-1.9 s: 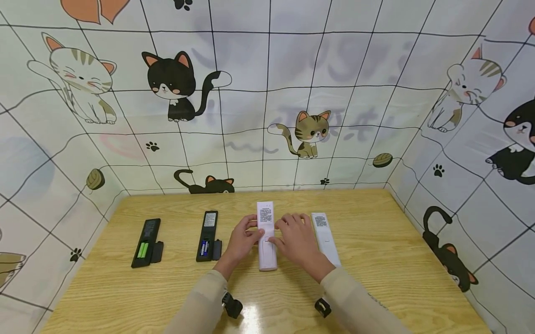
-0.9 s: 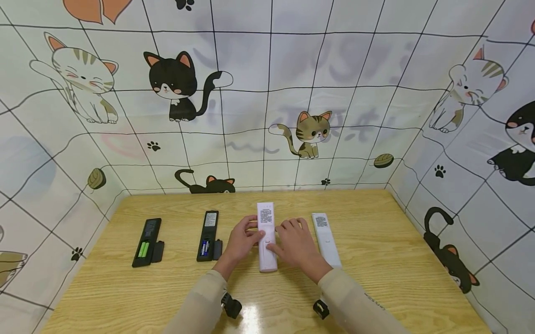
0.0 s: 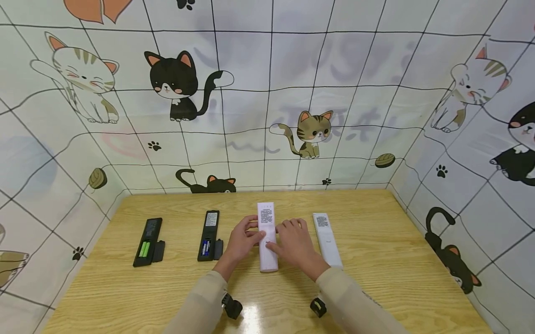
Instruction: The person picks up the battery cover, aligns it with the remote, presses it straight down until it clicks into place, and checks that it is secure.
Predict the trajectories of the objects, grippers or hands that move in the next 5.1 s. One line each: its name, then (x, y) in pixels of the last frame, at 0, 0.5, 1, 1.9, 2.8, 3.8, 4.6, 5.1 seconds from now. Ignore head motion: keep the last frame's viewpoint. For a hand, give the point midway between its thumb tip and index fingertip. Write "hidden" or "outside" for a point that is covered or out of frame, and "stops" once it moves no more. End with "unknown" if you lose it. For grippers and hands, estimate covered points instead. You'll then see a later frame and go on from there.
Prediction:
pinkish-white remote control: (267, 238) (267, 237) (267, 237) (267, 238) (269, 237) (296, 240) stops
left hand: (265, 224) (266, 224) (266, 223) (266, 224) (266, 223) (293, 227) stops
right hand: (275, 240) (275, 239) (275, 240) (275, 240) (276, 237) (324, 228) (326, 233) (324, 235)

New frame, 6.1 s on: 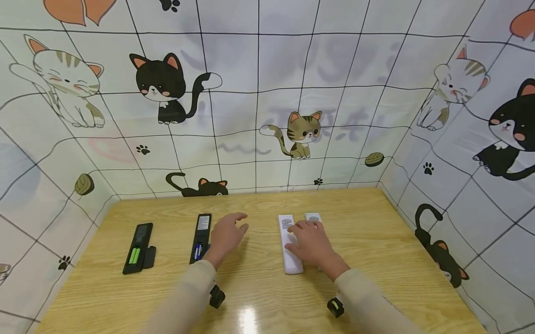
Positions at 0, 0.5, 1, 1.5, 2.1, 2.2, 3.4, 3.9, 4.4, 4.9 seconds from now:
black remote with blue batteries: (201, 238) (201, 238) (201, 238) (201, 238) (191, 234) (191, 234) (190, 233) (190, 233) (198, 234) (225, 237)
black battery cover: (211, 253) (211, 253) (211, 253) (211, 253) (210, 252) (210, 252) (210, 255) (213, 255) (226, 251) (256, 247)
left hand: (251, 221) (221, 228) (201, 229) (196, 230) (198, 231) (199, 231) (202, 230) (202, 224) (209, 222) (234, 225)
right hand: (290, 239) (252, 247) (231, 250) (218, 250) (215, 250) (214, 250) (213, 254) (212, 247) (226, 244) (255, 239)

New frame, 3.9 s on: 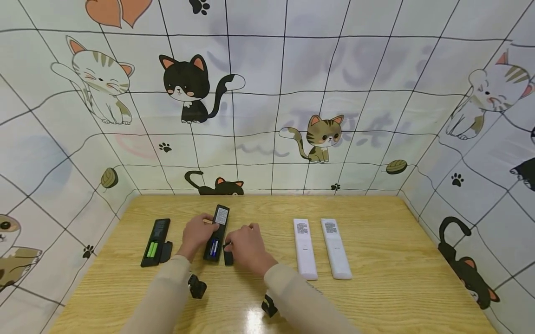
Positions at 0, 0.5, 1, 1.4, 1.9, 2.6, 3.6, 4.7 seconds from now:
black remote with blue batteries: (217, 233) (225, 235) (251, 239) (270, 241) (278, 242) (280, 241) (278, 242) (275, 243)
black battery cover: (228, 254) (241, 252) (271, 249) (285, 249) (293, 252) (282, 256) (274, 257) (273, 258)
left hand: (218, 223) (225, 222) (249, 226) (265, 228) (273, 229) stops
right hand: (227, 246) (241, 244) (271, 242) (285, 241) (293, 245) (282, 247) (275, 248) (274, 251)

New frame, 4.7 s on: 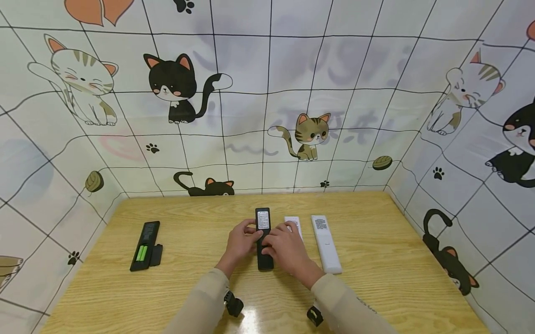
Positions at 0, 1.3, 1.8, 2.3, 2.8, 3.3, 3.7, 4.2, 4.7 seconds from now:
right hand: (266, 249) (270, 239) (273, 238) (272, 239) (271, 239) (271, 240) stops

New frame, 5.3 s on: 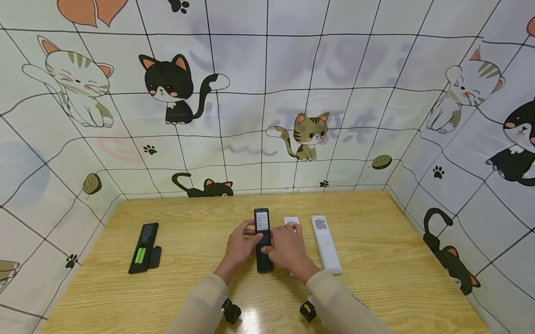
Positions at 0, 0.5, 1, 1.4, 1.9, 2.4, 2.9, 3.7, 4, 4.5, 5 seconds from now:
black remote with blue batteries: (263, 239) (264, 241) (270, 244) (274, 247) (274, 249) (273, 249) (268, 244) stops
left hand: (264, 228) (263, 227) (270, 230) (273, 234) (272, 237) (271, 237) (268, 235) (224, 228) (193, 226) (156, 229) (140, 237)
right hand: (270, 244) (271, 244) (279, 240) (291, 237) (295, 238) (296, 239) (294, 240) (260, 250) (244, 256) (226, 260) (203, 261)

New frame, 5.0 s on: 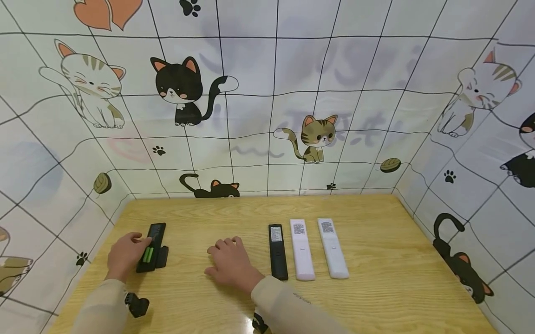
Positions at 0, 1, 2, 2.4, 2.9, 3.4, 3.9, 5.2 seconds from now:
black remote with green batteries: (151, 247) (153, 246) (154, 245) (155, 245) (157, 246) (173, 236) (207, 231) (252, 240)
black battery cover: (162, 257) (162, 257) (166, 255) (167, 256) (173, 256) (202, 245) (237, 240) (273, 241)
left hand: (148, 236) (155, 236) (156, 236) (156, 236) (160, 235) (175, 224) (208, 218) (251, 227)
right hand: (210, 262) (176, 256) (170, 252) (170, 253) (174, 250) (202, 240) (237, 235) (275, 238)

